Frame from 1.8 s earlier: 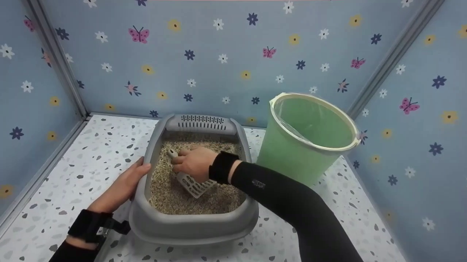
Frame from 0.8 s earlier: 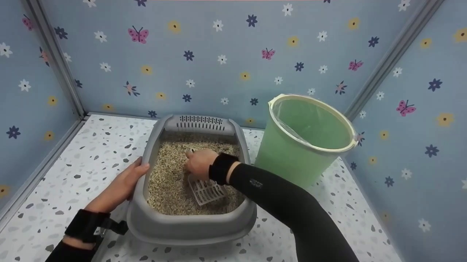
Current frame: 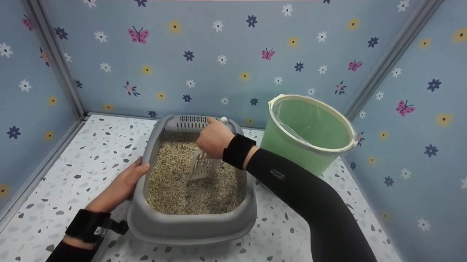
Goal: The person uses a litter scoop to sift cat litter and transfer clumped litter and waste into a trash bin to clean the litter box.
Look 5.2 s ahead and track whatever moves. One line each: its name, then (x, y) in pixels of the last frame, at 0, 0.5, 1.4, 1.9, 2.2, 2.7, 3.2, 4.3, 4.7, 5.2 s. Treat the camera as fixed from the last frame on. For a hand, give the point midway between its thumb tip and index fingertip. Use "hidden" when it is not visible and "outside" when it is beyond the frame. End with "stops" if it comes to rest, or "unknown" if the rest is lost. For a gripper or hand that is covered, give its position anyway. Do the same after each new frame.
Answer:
white slotted litter scoop: (207, 160) (207, 136) (201, 141) (203, 140) (209, 142) (211, 148) (210, 152) (214, 154) (218, 156) (225, 163)
right hand: (205, 144) (214, 131) (211, 141) (212, 144) (216, 145) (220, 144) (220, 143) (223, 144) (223, 143) (217, 143)

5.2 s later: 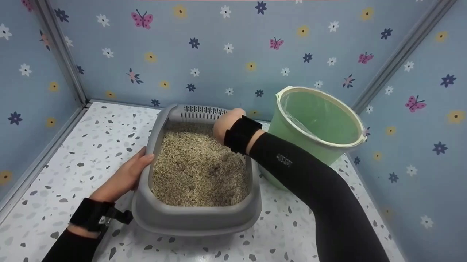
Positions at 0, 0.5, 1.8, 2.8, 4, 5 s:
white slotted litter scoop: (230, 155) (237, 151) (208, 166) (176, 177) (177, 160) (197, 135)
right hand: (223, 135) (230, 129) (219, 163) (194, 176) (195, 162) (212, 143)

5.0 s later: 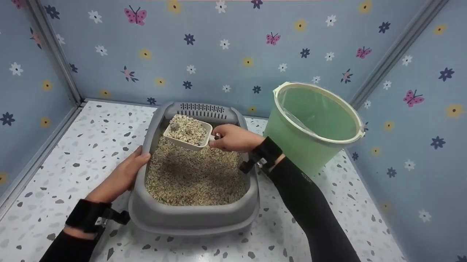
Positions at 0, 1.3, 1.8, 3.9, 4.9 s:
white slotted litter scoop: (193, 133) (228, 155) (230, 156) (233, 161) (231, 165)
right hand: (209, 141) (241, 159) (242, 159) (242, 162) (241, 164)

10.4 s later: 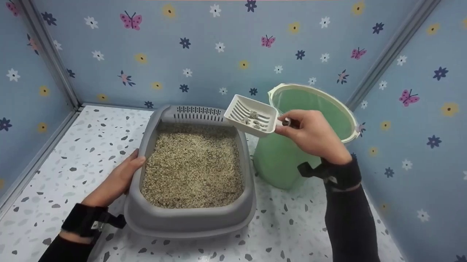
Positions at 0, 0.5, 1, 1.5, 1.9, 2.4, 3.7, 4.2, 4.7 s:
white slotted litter scoop: (256, 118) (287, 98) (299, 100) (305, 106) (307, 106) (305, 104) (229, 115) (203, 140) (197, 152)
right hand: (270, 125) (297, 109) (306, 111) (314, 115) (324, 111) (321, 104) (250, 116) (220, 135) (210, 147)

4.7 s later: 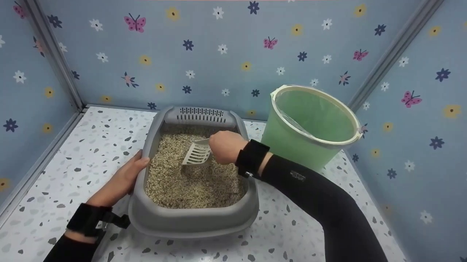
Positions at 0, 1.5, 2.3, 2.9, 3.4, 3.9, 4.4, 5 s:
white slotted litter scoop: (200, 153) (204, 170) stops
gray plastic litter box: (195, 172) (195, 172) (195, 172) (195, 172) (194, 173) (190, 171) (191, 170) (186, 170)
left hand: (140, 149) (140, 148) (140, 148) (142, 155) (139, 169) (138, 164) (130, 172) (118, 167)
right hand: (213, 147) (218, 142) (250, 158) (246, 162) (243, 163) (243, 172) (244, 163) (240, 170)

